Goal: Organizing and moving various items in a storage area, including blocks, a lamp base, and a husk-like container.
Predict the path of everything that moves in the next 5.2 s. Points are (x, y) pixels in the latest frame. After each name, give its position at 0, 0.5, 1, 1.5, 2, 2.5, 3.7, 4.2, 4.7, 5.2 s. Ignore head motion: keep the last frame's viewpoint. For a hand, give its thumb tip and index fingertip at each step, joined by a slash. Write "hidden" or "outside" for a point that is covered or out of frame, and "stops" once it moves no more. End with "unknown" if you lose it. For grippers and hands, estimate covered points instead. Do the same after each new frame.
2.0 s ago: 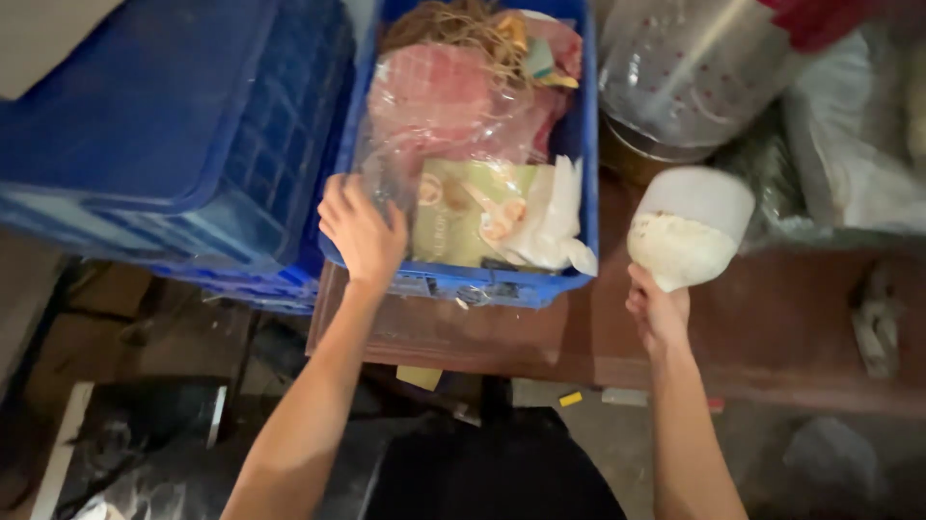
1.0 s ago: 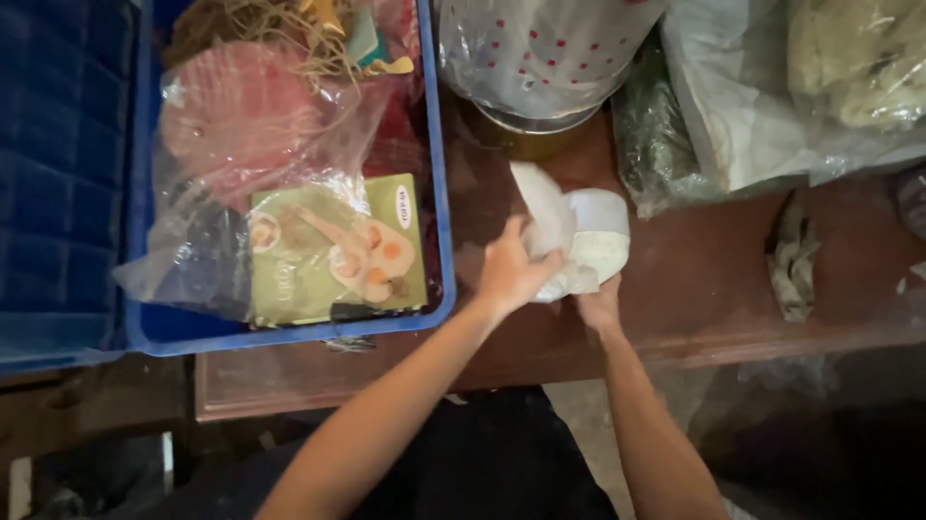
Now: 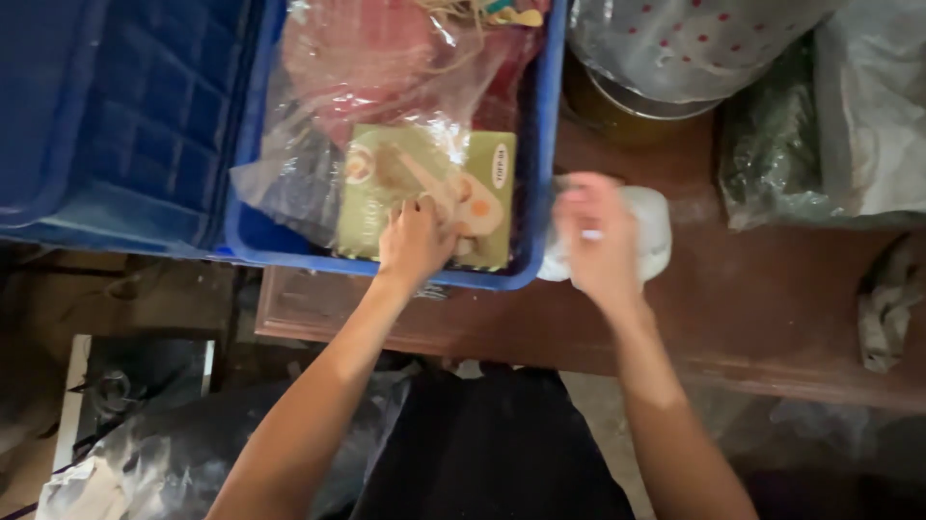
green egg pan box: (427, 196) (443, 204) (455, 195) (480, 204) (516, 188) (514, 174) (395, 176) stops
black charger with cable: (408, 247) (408, 247) (408, 247) (408, 247) (408, 247) (480, 291) (621, 310) (677, 334) (636, 295) (572, 234)
clear plastic bag: (354, 123) (381, 147) (375, 137) (342, 123) stops
left hand: (454, 228)/(434, 213) (441, 210)/(430, 207) (409, 169)/(407, 169) (491, 209)/(481, 206) (479, 178)/(466, 173) (483, 307)/(476, 267) (630, 316)/(608, 286) (612, 353)/(621, 329) (217, 133)/(184, 100) (223, 115)/(219, 116)
right hand: (560, 212)/(571, 180) (504, 223)/(535, 200) (528, 190)/(526, 183) (565, 211)/(554, 205) (593, 192)/(580, 193) (594, 178)/(580, 179) (683, 329)/(606, 302) (670, 319)/(667, 321) (590, 190)/(600, 177) (421, 112)/(441, 75)

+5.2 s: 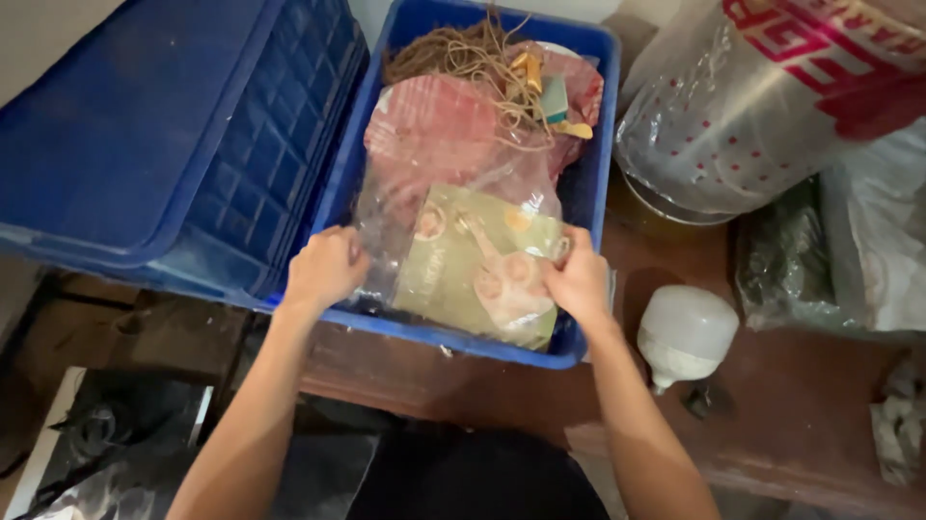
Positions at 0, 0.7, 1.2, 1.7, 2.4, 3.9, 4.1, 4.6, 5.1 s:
brown coconut husk basket: (441, 55) (441, 55) (401, 75) (402, 80) (399, 24) (499, 123) (600, 210) (733, 329) (697, 306)
twine bundle with gold ribbon: (518, 84) (518, 84) (463, 104) (465, 103) (504, 64) (634, 177) (731, 270) (830, 371) (754, 298)
small teal block: (553, 98) hidden hidden hidden (512, 116) (595, 182) (690, 263) (782, 377) hidden
left hand: (359, 248)/(353, 247) (394, 68)/(371, 25) (391, 76)/(382, 31) (395, 86)/(378, 42) (389, 34)/outside (498, 101)/(489, 78) (609, 198)/(611, 162) (765, 336)/(736, 293) (719, 315)/(664, 276)
right hand: (541, 259)/(561, 227) (455, 98)/(468, 38) (452, 90)/(438, 40) (455, 81)/(453, 5) (469, 16)/outside (614, 180)/(665, 131) (731, 283)/(793, 247) (837, 377)/(899, 368) (762, 322)/(811, 287)

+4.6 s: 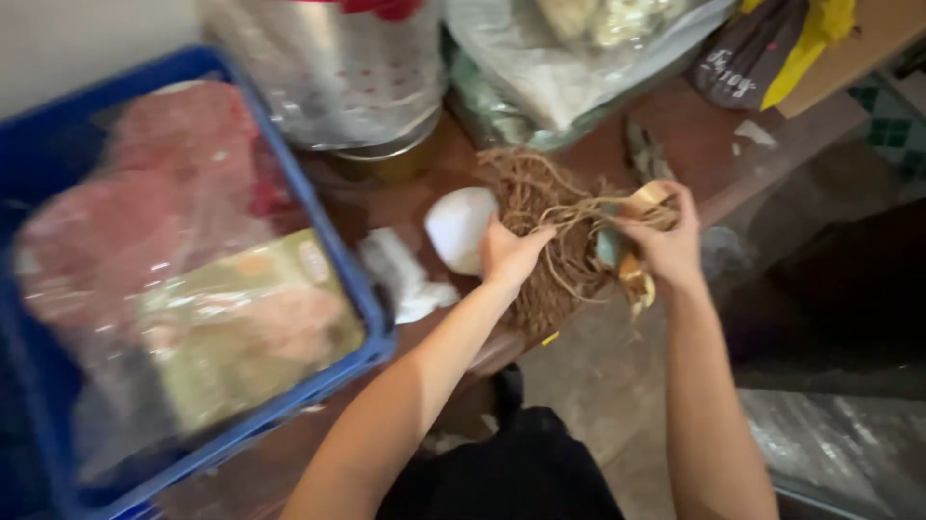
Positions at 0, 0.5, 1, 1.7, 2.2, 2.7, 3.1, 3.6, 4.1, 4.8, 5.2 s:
clear plastic bag: (174, 296) (174, 296) (174, 296) (174, 296) (245, 231) (269, 245) (275, 224) (257, 256) (223, 256) (134, 476) outside
brown coconut husk basket: (538, 238) (536, 227) (554, 192) (578, 219) (578, 219) (578, 219) (578, 219) hidden hidden hidden hidden
twine bundle with gold ribbon: (637, 217) (566, 190) (578, 183) (583, 201) (583, 201) (583, 201) (583, 201) hidden hidden hidden hidden
small teal block: (609, 246) hidden hidden (602, 196) (602, 196) (602, 196) (602, 196) hidden hidden hidden hidden
left hand: (551, 230)/(515, 210) (550, 227)/(494, 226) (539, 234)/(522, 212) (305, 283)/(290, 262) (207, 306)/(185, 290) (175, 280)/(190, 295) (189, 235)/(214, 236) (163, 323)/(199, 347) (149, 305)/(178, 294) outside outside
right hand: (619, 224)/(651, 187) (566, 214)/(574, 165) (538, 219)/(542, 158) (368, 231)/(367, 216) (348, 262)/(366, 222) (343, 216)/(364, 210) (338, 188)/(351, 184) (287, 109)/(293, 88) (237, 153)/(235, 160) (78, 341)/(62, 361) outside

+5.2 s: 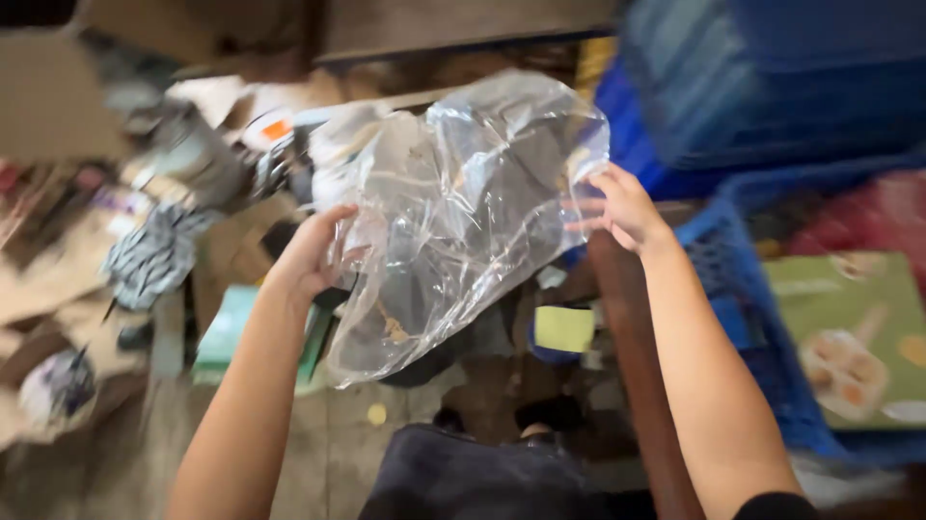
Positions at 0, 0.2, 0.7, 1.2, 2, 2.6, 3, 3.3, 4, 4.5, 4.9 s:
clear plastic bag: (463, 224) (320, 273) (151, 315) (91, 259) (70, 144) (210, 235) (257, 355) (399, 232) (543, 168) (576, 203) (534, 175)
left hand: (348, 206)/(360, 208) (222, 296)/(239, 297) (74, 382)/(100, 369) outside/(29, 283) (139, 210)/(95, 177) (269, 260)/(274, 253) (457, 193)/(476, 185) (612, 77)/(604, 77) (778, 59)/(796, 78) (752, 108)/(778, 108) (559, 241)/(643, 198)
right hand: (591, 174)/(577, 169) (453, 189)/(446, 190) (303, 203)/(293, 209) (230, 141)/(223, 148) (199, 127)/(199, 132) (402, 283)/(402, 302) (497, 382)/(497, 418) (681, 409)/(687, 432) (829, 420)/(812, 418) (848, 392)/(912, 400) (652, 283)/(741, 301)

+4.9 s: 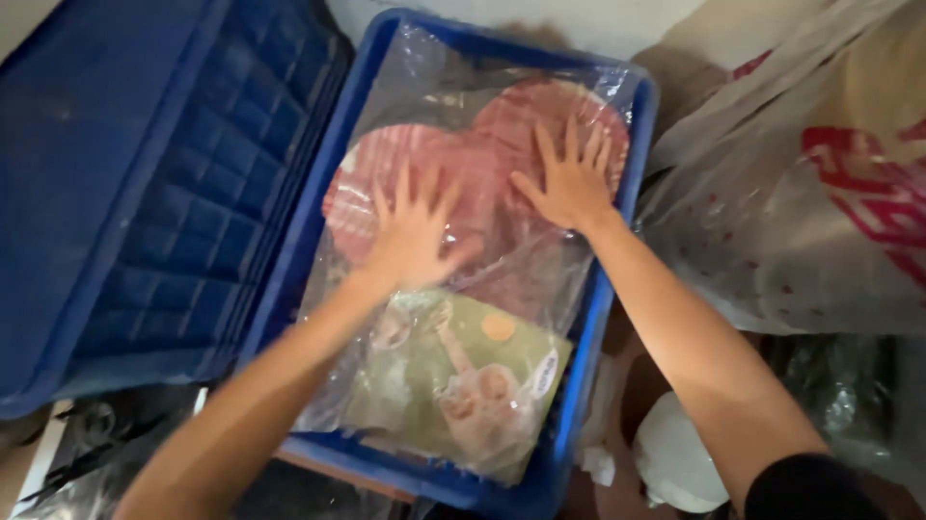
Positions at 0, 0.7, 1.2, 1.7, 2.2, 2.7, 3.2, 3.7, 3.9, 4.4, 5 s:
clear plastic bag: (463, 246) (495, 306) outside stops
brown coconut husk basket: hidden (813, 368) (813, 368) (813, 368) (825, 387) (868, 394) (895, 424) (923, 425) outside (883, 386) (874, 377)
twine bundle with gold ribbon: hidden (896, 488) (896, 488) outside outside outside outside stops
left hand: (466, 243)/(448, 170) (474, 302)/(439, 238) (713, 427)/(733, 404) (776, 383)/(773, 367) (794, 367)/(775, 341) (881, 425)/(871, 383) (885, 415)/(888, 389) (894, 401)/(867, 368) outside (851, 334)/(870, 349) (918, 347)/(859, 339)
right hand: (512, 180)/(539, 122) (495, 360)/(503, 296) (763, 426)/(818, 418) (852, 378)/outside outside (921, 439)/outside (890, 430)/outside outside outside outside outside

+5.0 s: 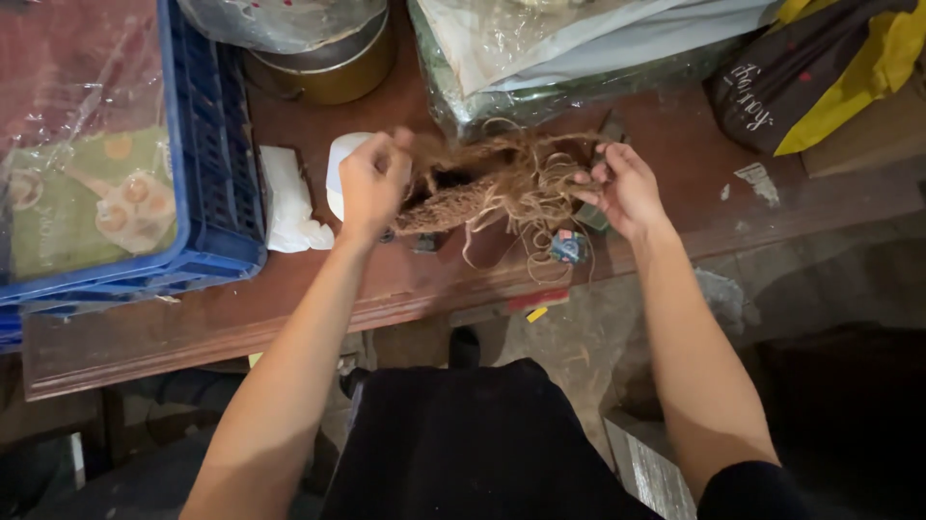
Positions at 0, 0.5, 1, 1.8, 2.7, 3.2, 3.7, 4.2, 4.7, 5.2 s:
brown coconut husk basket: (466, 185) (459, 186) (455, 189) (453, 187) (400, 163) (303, 209) (287, 305) (297, 259) (296, 252) (285, 253)
twine bundle with gold ribbon: (553, 199) (553, 199) (553, 199) (553, 199) (553, 199) (553, 199) (553, 199) (553, 199) (553, 199) (434, 239)
small teal block: (592, 215) (592, 215) (592, 215) (592, 215) (616, 206) (597, 214) (510, 226) (429, 199) (420, 201) (420, 201)
left hand: (405, 142)/(397, 160) (397, 163)/(407, 161) (439, 148)/(433, 140) (414, 156)/(405, 141) (389, 172)/(369, 151) (280, 215)/(254, 207) (260, 304)/(241, 292) (282, 267)/(257, 258) (282, 260)/(258, 251) (270, 261)/(249, 257)
right hand: (614, 145)/(602, 149) (573, 167)/(580, 140) (475, 214)/(472, 158) (488, 249)/(490, 235) (614, 216)/(629, 218) (617, 211)/(614, 205) (533, 217)/(535, 216) (447, 198)/(451, 201) (496, 239)/(518, 185) (515, 240)/(509, 225)

